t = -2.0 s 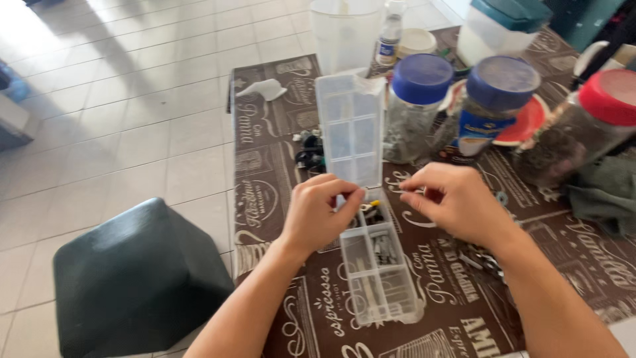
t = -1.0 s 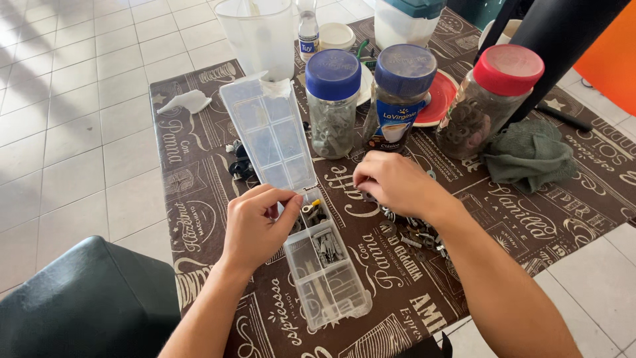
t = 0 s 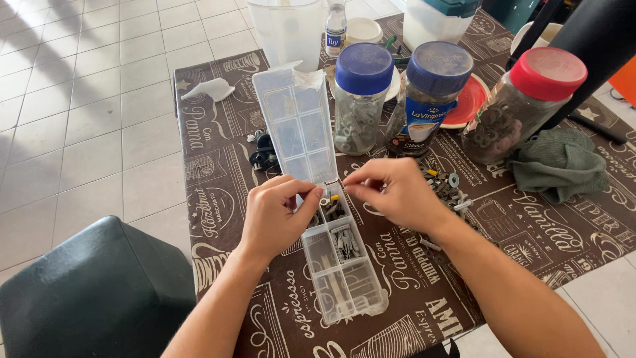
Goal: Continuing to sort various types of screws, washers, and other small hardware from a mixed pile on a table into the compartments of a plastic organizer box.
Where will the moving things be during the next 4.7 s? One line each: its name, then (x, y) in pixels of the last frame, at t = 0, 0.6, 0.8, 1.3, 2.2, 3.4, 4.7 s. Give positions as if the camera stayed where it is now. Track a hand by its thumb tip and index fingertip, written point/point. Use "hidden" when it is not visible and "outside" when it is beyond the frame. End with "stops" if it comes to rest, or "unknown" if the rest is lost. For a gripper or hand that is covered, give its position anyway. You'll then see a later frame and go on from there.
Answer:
gray wall plug: hidden (387, 194) (379, 191) (334, 205) hidden hidden hidden
left hand: (317, 189)/(318, 195) (312, 190)/(305, 174) (313, 190)/(299, 162) (309, 186)/(310, 189) (300, 181)/(302, 189) (306, 187)/(306, 189) (309, 189)/(310, 192)
right hand: (349, 189)/(342, 185) (390, 200)/(393, 195) (381, 192)/(387, 190) (348, 201)/(338, 197) (399, 170)/(400, 166) (356, 185)/(351, 181) (392, 166)/(385, 159)

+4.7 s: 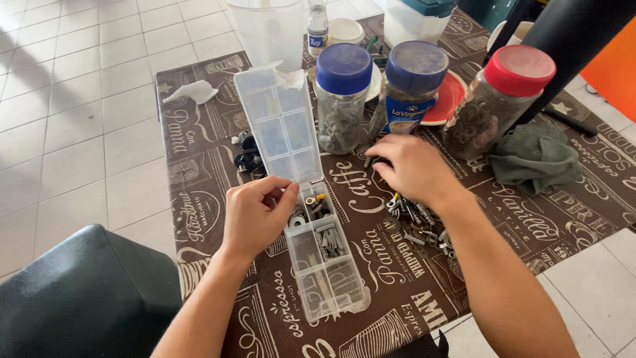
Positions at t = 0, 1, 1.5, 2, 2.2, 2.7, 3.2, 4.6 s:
gray wall plug: (368, 162) (332, 201) (330, 214) (317, 223) hidden hidden hidden hidden
left hand: (294, 189)/(295, 192) (319, 209)/(317, 202) (327, 219)/(327, 211) (316, 222)/(317, 218) (320, 227)/(322, 226) (304, 198)/(301, 210) stops
right hand: (376, 163)/(368, 157) (334, 201)/(333, 200) (327, 215)/(330, 211) (330, 211)/(332, 210) (352, 185)/(354, 181) (396, 146)/(395, 143) (405, 178)/(400, 156) (404, 229)/(400, 220)

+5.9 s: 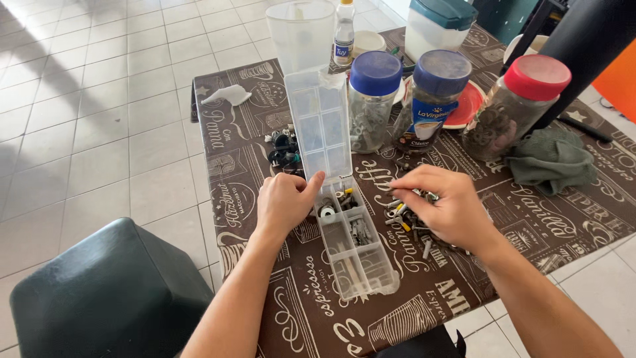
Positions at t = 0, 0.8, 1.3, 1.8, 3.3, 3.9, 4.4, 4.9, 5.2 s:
gray wall plug: hidden hidden hidden hidden hidden hidden (392, 198) (382, 200) (370, 194)
left hand: (320, 176)/(309, 203) (327, 177)/(318, 208) (316, 176)/(299, 205) (315, 174)/(309, 197) (359, 196)/(362, 196) (346, 188)/(345, 186) (339, 185)/(338, 191) (331, 182)/(330, 189) (329, 178)/(328, 185)
right hand: (396, 192)/(389, 190) (363, 183)/(355, 183) (405, 204)/(402, 203) (398, 210)/(394, 210) (371, 185)/(370, 184) (390, 168)/(387, 167) (392, 172)/(394, 175) (385, 201)/(387, 202) (372, 197)/(370, 193)

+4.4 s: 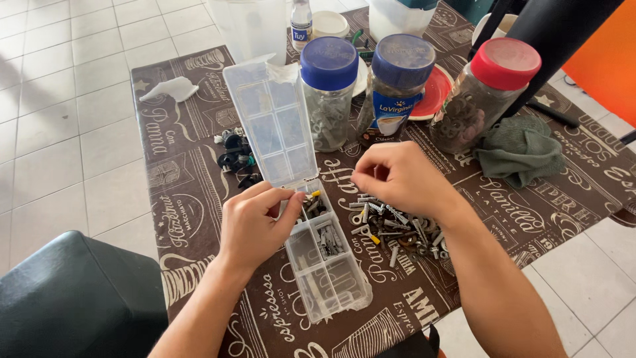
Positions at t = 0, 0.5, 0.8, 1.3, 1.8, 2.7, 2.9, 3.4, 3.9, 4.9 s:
gray wall plug: (356, 206) (347, 207) (326, 211) (337, 241) hidden hidden hidden hidden hidden hidden
gray wall plug: hidden hidden hidden hidden hidden (358, 212) (343, 210) (321, 230) hidden hidden
left hand: (298, 194)/(297, 201) (289, 191)/(289, 198) (287, 186)/(286, 194) (291, 187)/(290, 195) (297, 194)/(293, 203) (289, 195)/(279, 210) (288, 195)/(277, 210) (287, 194)/(275, 211) (287, 195)/(274, 212) (295, 194)/(281, 217)
right hand: (355, 176)/(357, 180) (350, 207)/(353, 207) (330, 211)/(327, 207) (350, 251)/(350, 243) (374, 215)/(366, 211) (368, 209)/(368, 210) (352, 208)/(349, 206) (325, 223)/(324, 227) (361, 179)/(360, 179) (365, 195)/(369, 191)

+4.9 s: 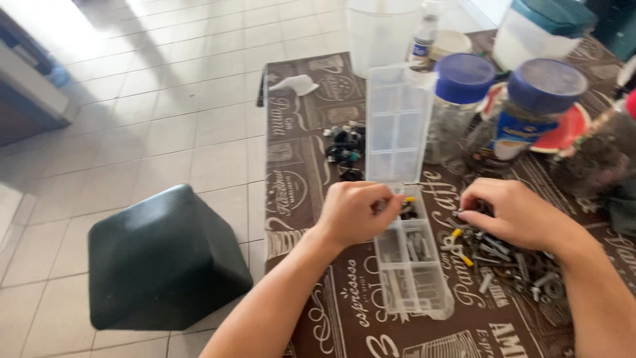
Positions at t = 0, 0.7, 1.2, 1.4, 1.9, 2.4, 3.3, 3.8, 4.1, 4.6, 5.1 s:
left hand: (399, 195)/(379, 213) (426, 215)/(431, 206) (420, 216)/(430, 217) (425, 218)/(427, 215) (419, 211)/(424, 204) (408, 204)/(417, 202) (418, 211)/(418, 213) (405, 203)/(408, 206) (406, 203)/(407, 206) (405, 201)/(408, 205) (417, 211)/(421, 208)
right hand: (461, 216)/(466, 214) (430, 218)/(438, 192) (452, 218)/(451, 213) (451, 220)/(452, 217) (452, 215)/(446, 208) (448, 223)/(442, 212) (453, 221)/(442, 212) (457, 215)/(452, 214) (462, 226)/(458, 224) (466, 230)/(463, 229) (454, 211)/(452, 208)

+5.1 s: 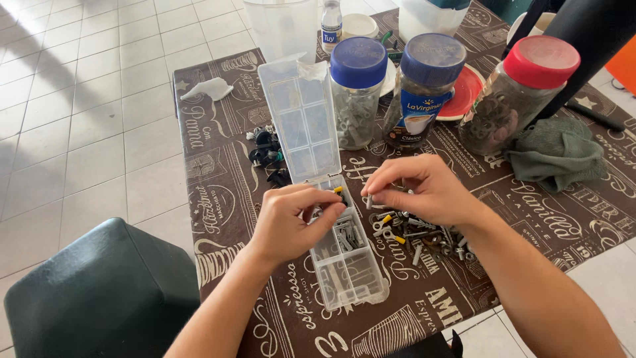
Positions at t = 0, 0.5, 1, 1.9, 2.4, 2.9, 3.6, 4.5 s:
gray wall plug: (369, 201) (355, 207) hidden hidden hidden hidden hidden hidden
thin metal screw: hidden hidden hidden hidden hidden hidden (385, 191) (333, 176)
left hand: (337, 205)/(340, 201) (349, 211)/(349, 208) (340, 215)/(345, 214) (317, 188)/(316, 191) (315, 188)/(314, 191) (315, 186)/(313, 191) (301, 177)/(300, 182) (299, 178)/(298, 184)
right hand: (372, 198)/(368, 195) (371, 197)/(367, 191) (386, 171)/(381, 166) (407, 180)/(398, 175) (420, 197)/(411, 191) (401, 188)/(397, 183) (392, 191)/(390, 190) (350, 179)/(344, 178)

